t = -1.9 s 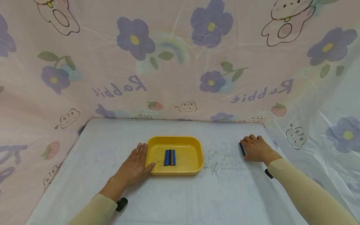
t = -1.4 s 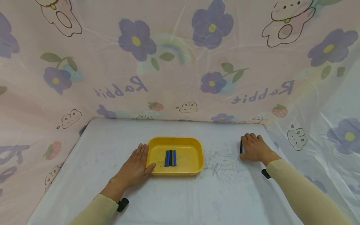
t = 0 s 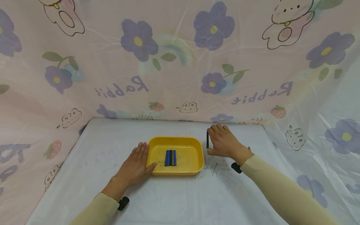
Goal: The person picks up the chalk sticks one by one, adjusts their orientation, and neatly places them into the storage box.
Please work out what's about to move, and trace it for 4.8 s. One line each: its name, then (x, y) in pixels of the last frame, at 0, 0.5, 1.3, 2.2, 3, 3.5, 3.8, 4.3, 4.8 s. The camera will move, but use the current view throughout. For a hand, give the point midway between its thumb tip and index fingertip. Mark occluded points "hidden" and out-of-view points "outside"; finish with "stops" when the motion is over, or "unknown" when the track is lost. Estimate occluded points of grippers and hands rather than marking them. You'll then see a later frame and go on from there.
black chalk stick: (208, 140) (185, 148) (179, 156) stops
olive green chalk stick: hidden (251, 153) (251, 153) (251, 153) (251, 153) (251, 153) (251, 152) (252, 152) (236, 144)
right hand: (209, 142) (188, 151) (180, 161) (180, 158) (252, 151) (255, 153) (253, 153) (254, 155) (239, 145)

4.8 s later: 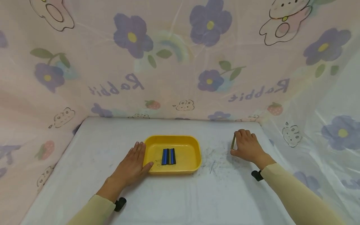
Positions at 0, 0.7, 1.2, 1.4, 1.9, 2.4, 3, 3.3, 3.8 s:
olive green chalk stick: (233, 142) (182, 148) (178, 154) stops
right hand: (236, 143) (184, 150) (179, 157) (178, 157) (177, 158) (177, 159) (180, 154) (183, 158) (181, 160)

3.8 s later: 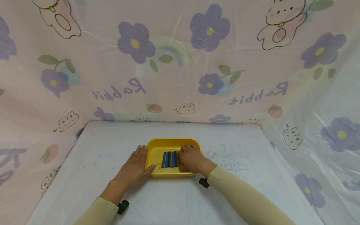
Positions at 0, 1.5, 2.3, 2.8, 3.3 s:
blue chalk stick: (164, 159) (153, 159) (152, 160) (152, 159) hidden
right hand: (182, 163) (154, 160) stops

